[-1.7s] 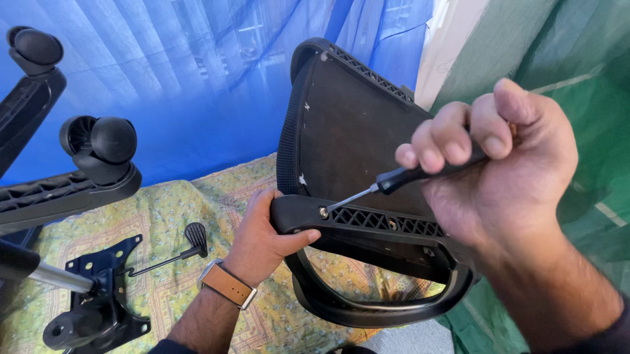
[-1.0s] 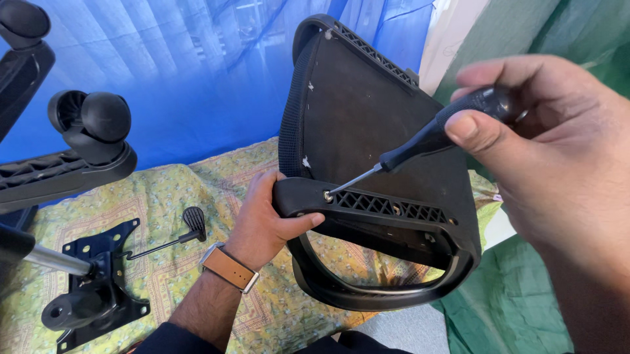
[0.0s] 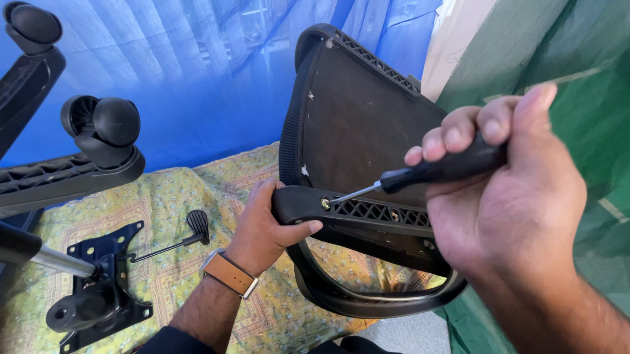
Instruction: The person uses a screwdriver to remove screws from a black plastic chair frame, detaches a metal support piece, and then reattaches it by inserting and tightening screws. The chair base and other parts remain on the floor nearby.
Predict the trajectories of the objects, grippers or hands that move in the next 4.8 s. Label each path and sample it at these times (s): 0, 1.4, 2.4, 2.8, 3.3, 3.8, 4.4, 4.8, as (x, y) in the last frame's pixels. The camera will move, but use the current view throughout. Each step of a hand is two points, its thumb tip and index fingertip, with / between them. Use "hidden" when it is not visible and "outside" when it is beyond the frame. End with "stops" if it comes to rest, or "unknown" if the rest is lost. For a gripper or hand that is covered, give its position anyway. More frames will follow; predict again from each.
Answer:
black-handled screwdriver: (413, 175) (384, 177) (377, 185) (379, 183) (368, 166) (367, 172) (365, 177) (373, 185)
black loop armrest: (372, 211) (365, 214) stops
left hand: (319, 225)/(290, 202) (310, 229)/(286, 206) (311, 234)/(283, 209) (311, 232)/(284, 207) (310, 232)/(284, 207) (308, 231)/(282, 207) (305, 232)/(282, 209) (310, 233)/(282, 211)
right hand: (557, 88)/(502, 146) (488, 69)/(460, 136) (415, 194)/(397, 170) (397, 178)/(411, 159) (385, 163)/(388, 124) (467, 64)/(426, 125) (403, 176)/(376, 155) (434, 139)/(428, 160)

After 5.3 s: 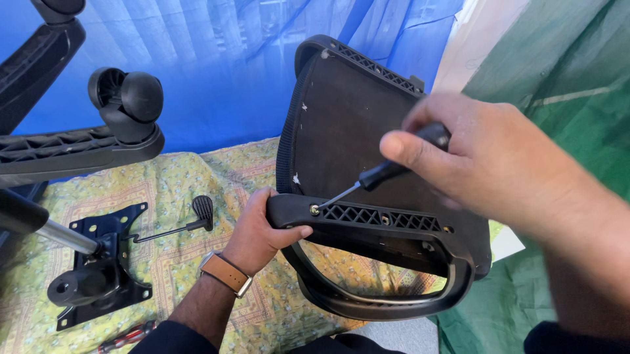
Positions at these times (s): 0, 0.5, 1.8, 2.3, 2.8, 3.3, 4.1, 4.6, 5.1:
black-handled screwdriver: (380, 173) (370, 189) (377, 186) (367, 190) (369, 183) (369, 167) (305, 196) (286, 210) (284, 199)
black loop armrest: (362, 216) (365, 219) (364, 219) (362, 220) (363, 217) (363, 219) (337, 226) stops
left hand: (308, 230)/(287, 208) (310, 233)/(288, 208) (310, 232)/(287, 203) (309, 234)/(286, 208) (310, 233)/(287, 209) (310, 235)/(287, 207) (294, 249)/(272, 223) stops
right hand: (383, 153)/(402, 162) (421, 211)/(404, 197) (390, 183)/(411, 170) (384, 208)/(385, 164) (442, 86)/(414, 136) (443, 92)/(417, 110) (327, 120)/(332, 164) (315, 165)/(337, 206) (309, 177)/(308, 175)

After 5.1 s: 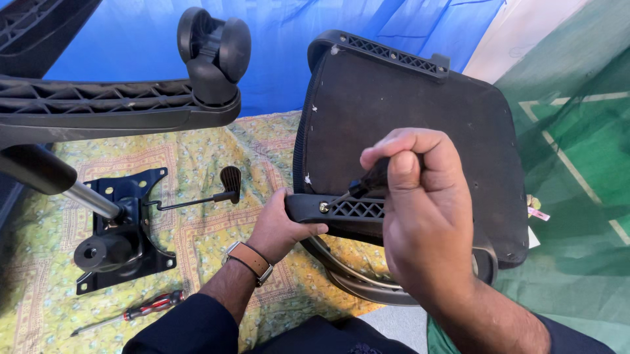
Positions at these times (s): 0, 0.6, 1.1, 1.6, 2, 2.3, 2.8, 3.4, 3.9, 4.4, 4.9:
black-handled screwdriver: (366, 183) (358, 185) (345, 192) (342, 201) (346, 191) (355, 184) (353, 178) (353, 182) (336, 198) (353, 183) (345, 178)
right hand: (405, 161)/(394, 159) (396, 148)/(385, 157) (401, 126)/(411, 175) (403, 138)/(395, 199) (378, 135)/(382, 160) (417, 128)/(394, 150) (391, 105)/(381, 134) (402, 135)/(389, 156) (356, 157)/(384, 192) (404, 147)/(384, 155) (386, 133)/(370, 152)

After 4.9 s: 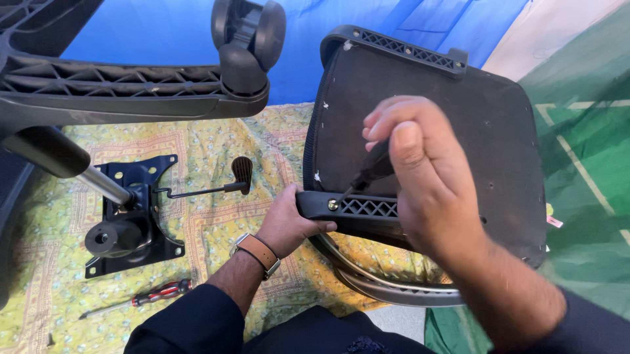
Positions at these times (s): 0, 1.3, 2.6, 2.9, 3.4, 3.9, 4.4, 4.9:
black-handled screwdriver: (366, 175) (378, 192) (367, 180) (362, 184) (364, 186) (369, 185) (367, 174) (363, 172)
right hand: (413, 130)/(393, 149) (439, 166)/(429, 188) (419, 137)/(407, 154) (413, 109)/(405, 154) (437, 99)/(433, 167) (433, 108)/(411, 159) (415, 124)/(391, 139) (396, 116)/(376, 146)

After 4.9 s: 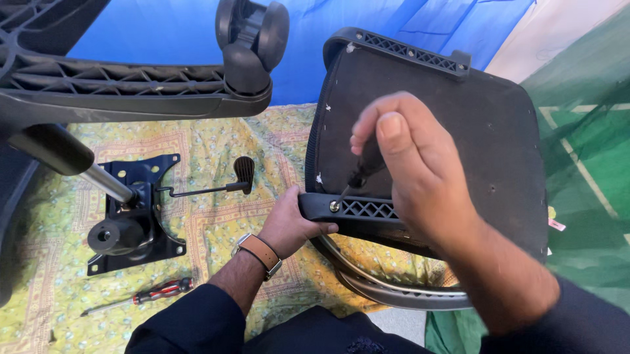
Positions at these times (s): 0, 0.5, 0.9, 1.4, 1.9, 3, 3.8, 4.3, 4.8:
black-handled screwdriver: (362, 172) (401, 197) (420, 208) (438, 215) (535, 227) (555, 233) (515, 249) (506, 251) (486, 235)
black loop armrest: (379, 210) (357, 208) (370, 203) (376, 218) (420, 238) (419, 242) (368, 254) (357, 264) (347, 262)
brass screw: (335, 206) (329, 201) (327, 198) (342, 211) (403, 228) (390, 227) hidden hidden hidden
black chair seat: (458, 133) (428, 135) (441, 164) stops
left hand: (335, 231)/(311, 204) (331, 220)/(312, 201) (325, 215)/(308, 203) (331, 229)/(313, 213) (365, 243)/(348, 216) (343, 228)/(352, 231) (287, 219)/(307, 220) (277, 229)/(295, 228) (264, 245)/(282, 246)
right hand: (395, 116)/(375, 145) (371, 149)/(395, 189) (439, 167)/(440, 190) (407, 214)/(413, 206) (447, 279)/(429, 227) (451, 282)/(461, 246) (405, 299)/(418, 259) (398, 311)/(407, 267) (388, 303)/(397, 261)

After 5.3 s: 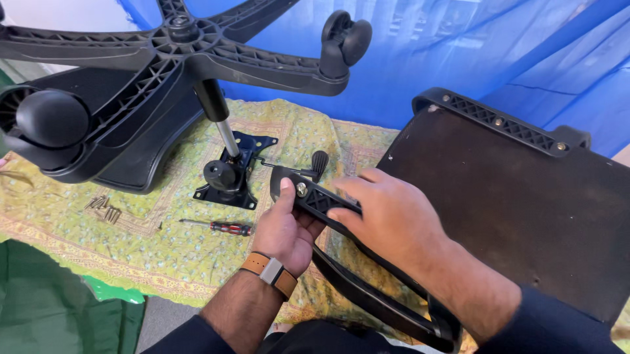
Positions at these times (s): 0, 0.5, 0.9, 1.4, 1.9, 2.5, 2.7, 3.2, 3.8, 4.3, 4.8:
black-handled screwdriver: hidden hidden hidden hidden (484, 326) (364, 342) outside outside (47, 306) (88, 270) (76, 288)
black loop armrest: (340, 211) (326, 209) (367, 188) (390, 185) (375, 179) stops
brass screw: (301, 189) (359, 208) (412, 225) (485, 248) (438, 231) (304, 264) (256, 275) (58, 330) outside hidden hidden
left hand: (285, 183)/(306, 188) (287, 185)/(303, 186) (312, 168)/(312, 165) (348, 154)/(351, 154) (384, 225)/(389, 212) (290, 278)/(296, 269) (247, 300)/(250, 286) outside/(52, 352) outside (6, 239)/(5, 242) (45, 246)/(41, 247)
right hand: (333, 217)/(335, 192) (312, 175)/(318, 175) (428, 186)/(435, 186) (491, 255)/(493, 243) (442, 244)/(435, 229) (304, 278)/(293, 249) (265, 284)/(255, 269) (64, 344)/(70, 331) outside (20, 249)/(44, 249) (37, 248)/(60, 250)

